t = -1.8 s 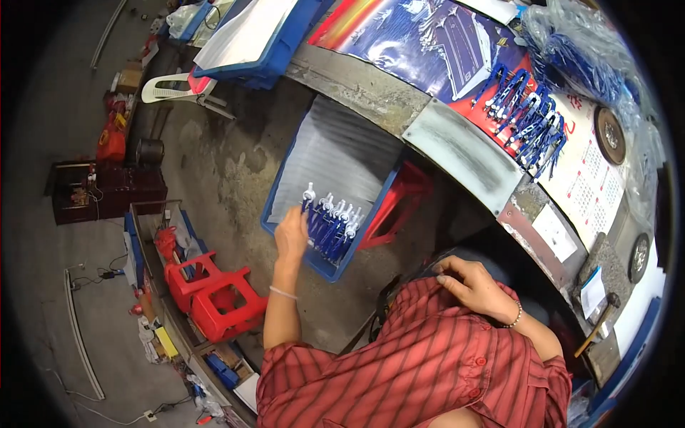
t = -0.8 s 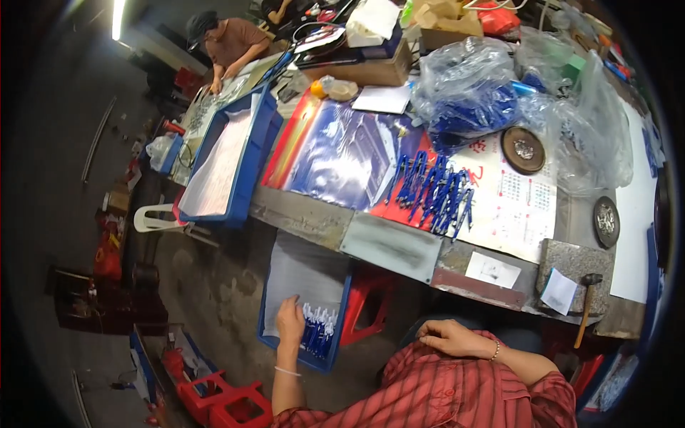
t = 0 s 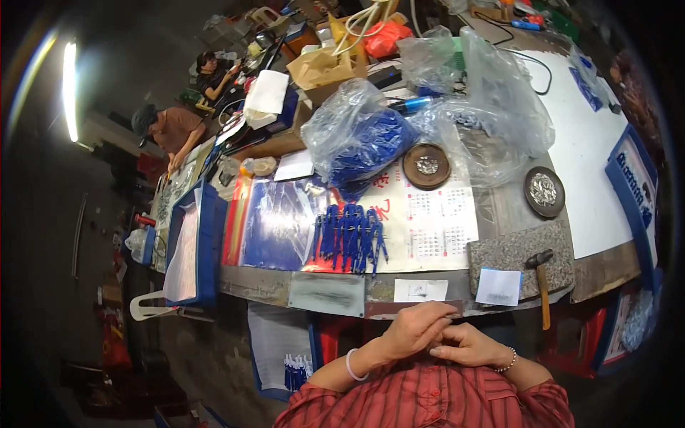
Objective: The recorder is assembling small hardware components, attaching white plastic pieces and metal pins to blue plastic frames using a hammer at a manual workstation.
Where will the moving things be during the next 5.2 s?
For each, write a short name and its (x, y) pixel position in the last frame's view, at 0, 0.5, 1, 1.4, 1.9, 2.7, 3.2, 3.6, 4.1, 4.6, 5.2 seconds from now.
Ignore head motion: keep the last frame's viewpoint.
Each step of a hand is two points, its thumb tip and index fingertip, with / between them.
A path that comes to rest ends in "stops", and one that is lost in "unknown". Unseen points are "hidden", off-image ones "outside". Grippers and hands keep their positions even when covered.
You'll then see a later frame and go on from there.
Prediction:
blue plastic compass frame: (318, 235) (318, 235) (318, 235) (320, 228) (312, 230) (405, 297) (475, 302) (480, 311) (485, 318) (479, 319) (405, 302)
left hand: (445, 322)/(453, 311) (436, 243)/(439, 234) (340, 238)/(338, 232) (317, 232)/(311, 223) (311, 235)/(305, 225) (399, 299)/(396, 282) (471, 314)/(469, 296) (475, 316)/(477, 305) (481, 326)/(481, 318) (484, 319)/(487, 311) (404, 291)/(411, 283)
right hand: (434, 352)/(433, 353) (460, 344)/(458, 348) (455, 339)/(456, 341) (440, 347)/(441, 346) (436, 348)/(437, 346) (438, 332)/(438, 322) (471, 327)/(479, 315) (479, 331)/(479, 323) (485, 335)/(484, 331) (480, 338)/(481, 335) (506, 224)/(504, 218)

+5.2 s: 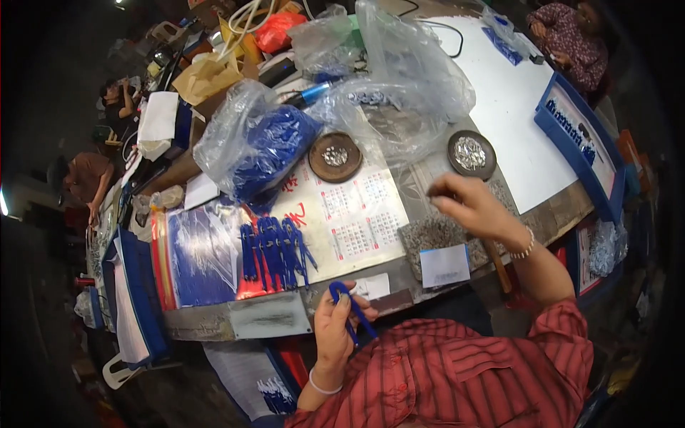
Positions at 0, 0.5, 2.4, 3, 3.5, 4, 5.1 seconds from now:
blue plastic compass frame: (349, 308) (350, 319) (400, 312) (416, 326) (417, 322) (417, 316) hidden
white plastic compass cap: hidden hidden (423, 307) (432, 291) (422, 296) (421, 289) (420, 285)
left hand: (344, 299)/(349, 286) (350, 310)/(350, 296) (414, 313)/(409, 289) (424, 324)/(428, 304) (425, 321)/(431, 305) (423, 316)/(427, 293) unknown
right hand: (438, 202)/(434, 195) (355, 125)/(354, 111) (430, 308)/(424, 299) (434, 273)/(437, 275) (417, 282)/(424, 285) (423, 268)/(415, 284) (421, 265)/(414, 279)

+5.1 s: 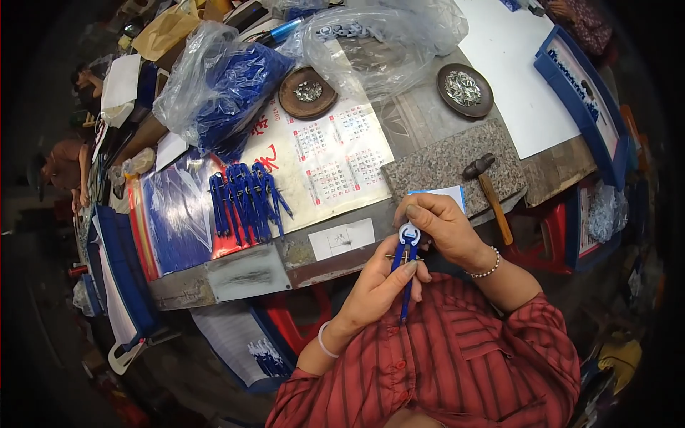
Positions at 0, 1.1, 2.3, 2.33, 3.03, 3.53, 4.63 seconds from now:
blue plastic compass frame: hidden (373, 253) (390, 248) (390, 248) (394, 258) (397, 257) (400, 264)
white plastic compass cap: (409, 232) (370, 218) (391, 213) (391, 214) (394, 221) (398, 219) (402, 224)
small metal pin: hidden hidden (475, 103) (473, 110) (444, 182) (428, 207) (402, 236)
right hand: (409, 209)/(401, 226) (486, 106)/(482, 93) (485, 104)/(482, 97) (482, 112)/(480, 104) (450, 176)/(451, 171) (433, 204)/(434, 203) (411, 243)/(414, 234)

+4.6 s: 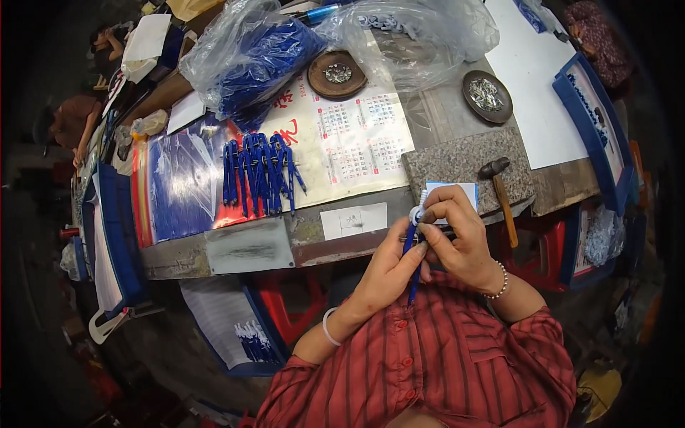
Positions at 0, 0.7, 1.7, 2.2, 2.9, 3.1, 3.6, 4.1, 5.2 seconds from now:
white plastic compass cap: (418, 211) (417, 209) (434, 218) (413, 215) (410, 208) (411, 207) (417, 209) stops
small metal pin: hidden hidden hidden hidden hidden (499, 104) (488, 148) (448, 214) hidden
left hand: (424, 245)/(426, 222) (421, 243)/(414, 215) (434, 254)/(433, 223) (418, 248)/(421, 224) (416, 240)/(419, 228) (416, 239)/(420, 226) (421, 242)/(424, 229) (421, 249)/(423, 226) (417, 247)/(412, 216)
right hand: (428, 229)/(432, 220) (424, 227)/(424, 220) (431, 231)/(422, 213) (503, 111)/(505, 104) (502, 102)/(505, 102) (503, 107)/(508, 108) (496, 153)/(492, 142) (452, 212)/(450, 210) (430, 236)/(425, 224)

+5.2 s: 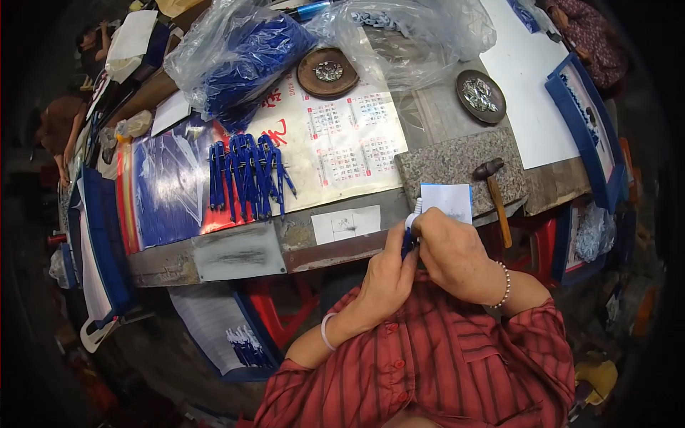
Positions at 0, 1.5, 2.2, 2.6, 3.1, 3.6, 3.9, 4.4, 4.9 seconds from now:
blue plastic compass frame: (409, 242) (439, 249) (440, 248) (440, 250) (439, 250) (440, 248) (438, 249) (439, 249) (413, 244)
white plastic compass cap: (414, 216) (441, 217) (444, 217) (444, 217) (444, 217) (443, 217) (443, 216) (442, 216) (411, 209)
hammer with wooden handle: (497, 199) (493, 225) (493, 264) (473, 245) (471, 243) (490, 244) (472, 241) (499, 222) (502, 190)
left hand: (411, 250)/(406, 219) (447, 242)/(451, 240) (446, 243)/(451, 244) (447, 246)/(451, 247) (447, 242)/(452, 243) (446, 242)/(451, 245) (445, 242)/(451, 245) (445, 241)/(451, 240) (421, 241)/(429, 230)
right hand: (425, 240)/(420, 228) (496, 245)/(495, 217) (490, 266)/(489, 235) (482, 267)/(476, 234) (475, 263)/(471, 228) (487, 261)/(489, 226) (476, 262)/(474, 226) (499, 238)/(502, 208) (456, 253)/(450, 236)

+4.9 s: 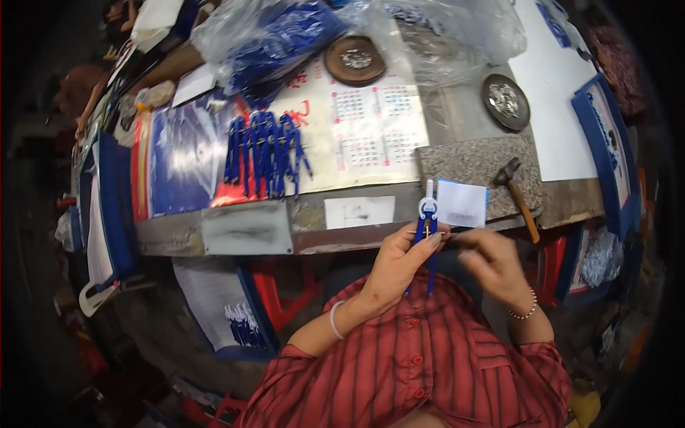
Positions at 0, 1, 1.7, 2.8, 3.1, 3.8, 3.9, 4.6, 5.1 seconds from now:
blue plastic compass frame: (426, 240) (231, 306) (244, 322) hidden hidden hidden hidden hidden hidden
white plastic compass cap: (428, 203) (220, 290) (239, 304) hidden hidden hidden hidden hidden hidden
blue plastic compass frame: (233, 149) (233, 149) (233, 149) (233, 149) (233, 149) (281, 173) (290, 177) (369, 218) (410, 238)
left hand: (434, 237)/(444, 228) (235, 318)/(233, 311) (242, 325)/(242, 322) (220, 205)/(219, 194) (236, 151)/(231, 143) (230, 147)/(222, 134) (231, 149)/(219, 132) (359, 241)/(330, 208) (405, 260)/(394, 218)
right hand: (467, 254)/(463, 237) (327, 305)/(332, 289) (340, 309)/(338, 296) (361, 299)/(359, 283) (386, 297)/(387, 279) (381, 297)/(379, 279) (381, 297)/(379, 279) (375, 245)/(369, 229) (417, 256)/(407, 247)

